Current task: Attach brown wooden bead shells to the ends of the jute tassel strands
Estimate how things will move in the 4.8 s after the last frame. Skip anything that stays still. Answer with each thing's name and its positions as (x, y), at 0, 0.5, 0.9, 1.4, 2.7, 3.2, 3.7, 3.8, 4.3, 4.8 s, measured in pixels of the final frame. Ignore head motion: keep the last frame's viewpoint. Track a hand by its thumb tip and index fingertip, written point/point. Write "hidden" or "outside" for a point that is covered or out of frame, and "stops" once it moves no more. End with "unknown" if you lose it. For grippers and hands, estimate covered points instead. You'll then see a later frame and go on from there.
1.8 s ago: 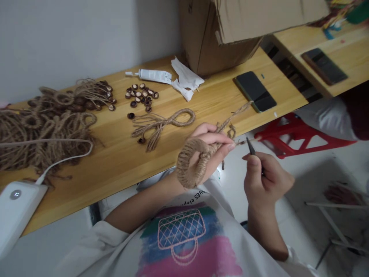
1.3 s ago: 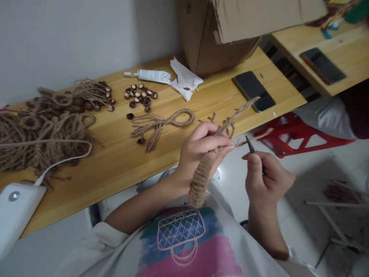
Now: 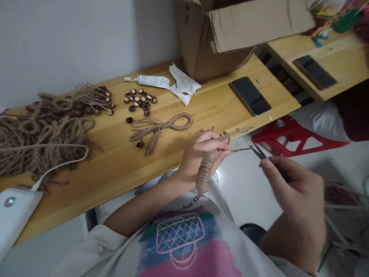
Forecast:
thick jute tassel with wrapped loop: (210, 158) (170, 129) (206, 136) (310, 159) (135, 176) (136, 165) (106, 166) (106, 167) (107, 173) (118, 176)
blue thread snips: (263, 156) (246, 132) (234, 115) stops
left hand: (229, 151)/(230, 152) (196, 117)/(195, 118) (225, 139)/(224, 133) (220, 145)/(224, 131) (156, 176)/(155, 177) (156, 170)/(155, 168) (133, 166)/(130, 164) (132, 168)/(129, 165) (134, 177)/(132, 173) (142, 182)/(139, 176)
right hand: (258, 161)/(259, 164) (240, 131)/(246, 130) (209, 122)/(208, 105) (317, 131)/(321, 146) (170, 159)/(177, 134) (207, 140)/(226, 127) (236, 165)/(235, 167) (207, 170)/(203, 170) (206, 164)/(205, 165) (202, 160)/(201, 167)

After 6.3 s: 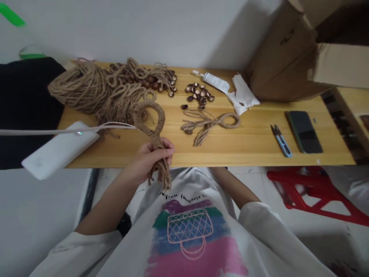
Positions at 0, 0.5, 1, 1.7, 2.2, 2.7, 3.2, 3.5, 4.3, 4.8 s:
thick jute tassel with wrapped loop: (156, 141) (184, 127) (200, 80) outside outside (239, 1) outside outside (228, 21) (177, 62)
left hand: (174, 152)/(170, 151) (200, 135)/(196, 125) (216, 57)/(220, 71) outside/(254, 9) (245, 29)/(233, 16) (233, 5)/(221, 33) outside/(258, 17) outside/(279, 19) (208, 56)/(208, 45) (197, 79)/(175, 56)

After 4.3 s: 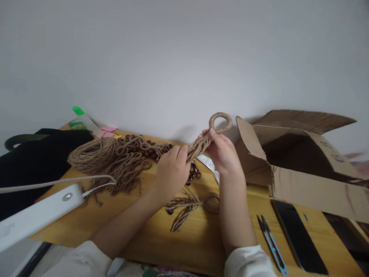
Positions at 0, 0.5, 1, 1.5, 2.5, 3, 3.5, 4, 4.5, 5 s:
thick jute tassel with wrapped loop: (203, 142) (164, 163) (122, 169) stops
thin jute tassel with wrapped loop: (194, 203) (194, 203) (194, 203) (194, 203) (195, 202) (195, 203) (193, 203) (185, 201) (188, 205) (188, 207)
left hand: (188, 160)/(189, 152) (177, 177)/(165, 156) (124, 188)/(121, 177) (116, 185)/(110, 177) (115, 196)/(111, 188) (171, 187)/(173, 185) (170, 182)/(174, 176) stops
right hand: (208, 128)/(204, 133) (150, 151)/(155, 158) (116, 159)/(117, 165) (150, 172)/(152, 163) (211, 181)/(209, 182) (206, 185)/(205, 189) (204, 186)/(203, 189) (194, 180)/(194, 181) (182, 186)/(184, 186) (180, 192)/(180, 190)

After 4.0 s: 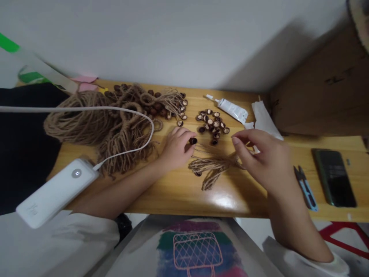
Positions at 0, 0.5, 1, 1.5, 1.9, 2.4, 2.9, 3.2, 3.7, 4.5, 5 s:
thin jute tassel with wrapped loop: (220, 165) (218, 167) (217, 168) stops
right hand: (233, 140)/(230, 141) (208, 147)/(208, 146) (206, 153)/(205, 151) (201, 161)/(200, 156) (201, 161)/(199, 155) (202, 157)/(202, 157) (208, 151)/(202, 145) (205, 152)/(198, 140) (204, 154)/(197, 140) (203, 156)/(197, 142) (208, 151)/(203, 150)

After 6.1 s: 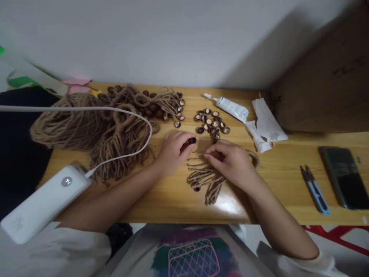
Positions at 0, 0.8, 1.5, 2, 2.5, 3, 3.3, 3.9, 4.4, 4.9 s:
blue thread snips: (315, 190) (315, 190) (315, 190) (315, 190) (295, 168) (287, 159) (287, 162) stops
dark brown bead shell: (192, 141) (196, 149) (195, 149) (191, 143) (189, 141) stops
left hand: (193, 144)/(196, 138) (197, 152)/(201, 146) (198, 152)/(200, 146) (192, 147)/(194, 141) (190, 145)/(191, 139) stops
right hand: (208, 155)/(206, 156) (211, 148)/(209, 148) (213, 148)/(212, 149) (294, 150)/(293, 143) unknown

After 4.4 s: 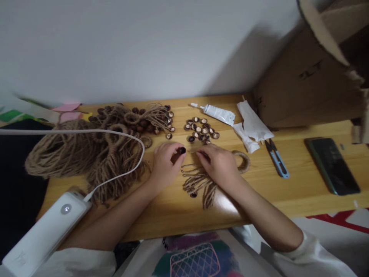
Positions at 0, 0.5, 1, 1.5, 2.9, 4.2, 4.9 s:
dark brown bead shell: (182, 151) (182, 150) (183, 151) (185, 156) (189, 146) stops
left hand: (181, 153)/(183, 149) (182, 154)/(184, 148) (183, 154)/(185, 148) (187, 157)/(187, 151) (191, 150)/(191, 143) stops

